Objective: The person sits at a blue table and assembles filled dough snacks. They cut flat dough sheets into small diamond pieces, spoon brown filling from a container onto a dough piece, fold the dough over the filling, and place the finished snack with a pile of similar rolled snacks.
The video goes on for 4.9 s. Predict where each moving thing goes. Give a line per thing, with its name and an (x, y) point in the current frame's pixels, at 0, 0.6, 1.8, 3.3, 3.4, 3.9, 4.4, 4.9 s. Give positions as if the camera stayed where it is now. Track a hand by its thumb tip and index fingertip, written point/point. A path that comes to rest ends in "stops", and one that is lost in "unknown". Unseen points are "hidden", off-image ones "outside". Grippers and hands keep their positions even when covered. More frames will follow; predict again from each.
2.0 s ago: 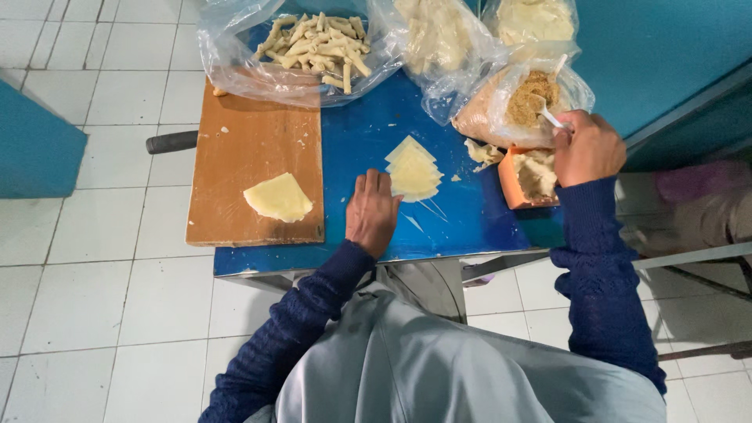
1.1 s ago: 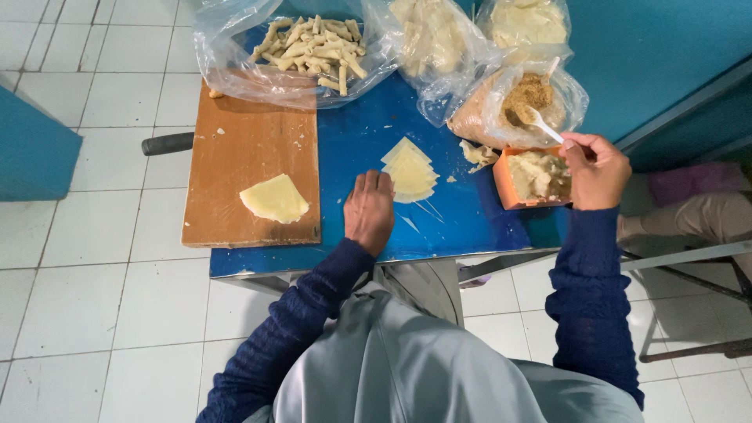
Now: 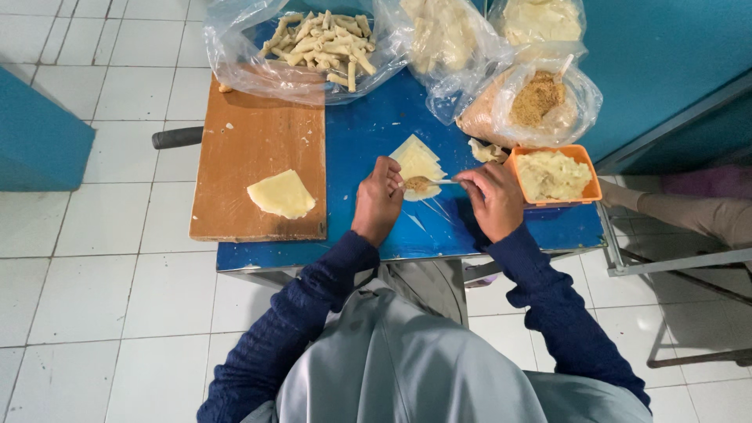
white plastic spoon: (435, 182) (469, 167) (536, 116) stops
left hand: (401, 186)/(397, 171) (409, 196)/(404, 174) (402, 189)/(406, 178) (404, 175)/(408, 175) (404, 179)/(410, 178) (409, 181)/(409, 178) (405, 176)/(408, 168) (410, 208)/(416, 188)
right hand: (463, 181)/(458, 180) (506, 177)/(502, 172) (443, 186)/(448, 184) (423, 180)/(421, 175) (422, 185)/(421, 177) (416, 184)/(422, 178) (426, 189)/(420, 175) (439, 162)/(411, 132)

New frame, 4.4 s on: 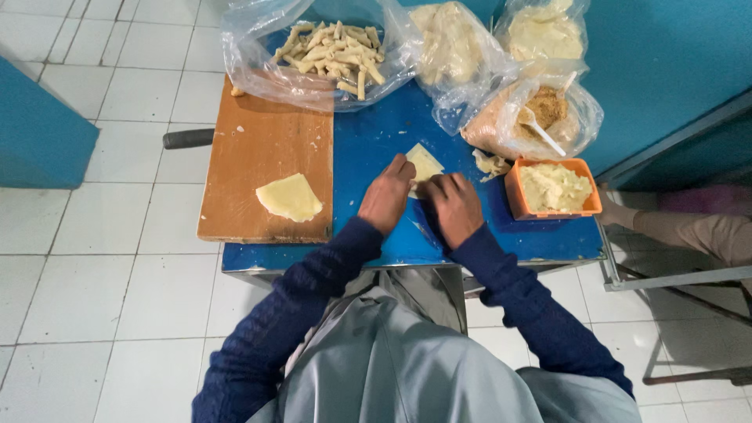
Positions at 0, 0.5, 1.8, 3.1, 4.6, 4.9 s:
white plastic spoon: (539, 129) (539, 129) (535, 131) (545, 133) (437, 185) (449, 181)
left hand: (409, 184)/(411, 176) (412, 215)/(418, 196) (417, 220)/(422, 200) (408, 208)/(410, 192) (403, 184)/(404, 179) (404, 175)/(404, 171)
right hand: (429, 197)/(423, 184) (442, 171)/(415, 141) (549, 146)/(556, 139) (571, 156)/(565, 149) (469, 189)/(461, 186) (484, 189)/(478, 182)

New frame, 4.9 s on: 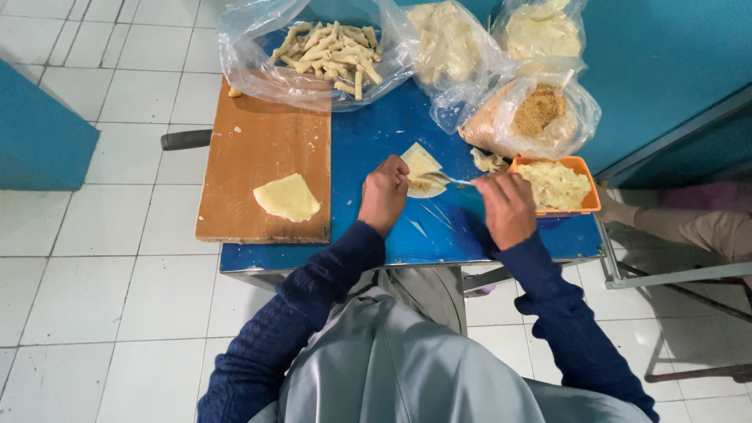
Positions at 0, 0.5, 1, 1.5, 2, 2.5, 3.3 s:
white plastic spoon: (448, 180) (543, 124) stops
left hand: (403, 174)/(403, 171) (410, 196)/(408, 176) (410, 192)/(411, 177) (408, 185)/(411, 176) (408, 184)/(415, 179) (411, 172)/(414, 173) (414, 181)/(413, 175)
right hand: (482, 188)/(476, 181) (551, 137)/(558, 129) (447, 194)/(452, 187) (442, 189)/(445, 185) (428, 194)/(426, 181) (424, 176)/(423, 172) (419, 181)/(424, 175)

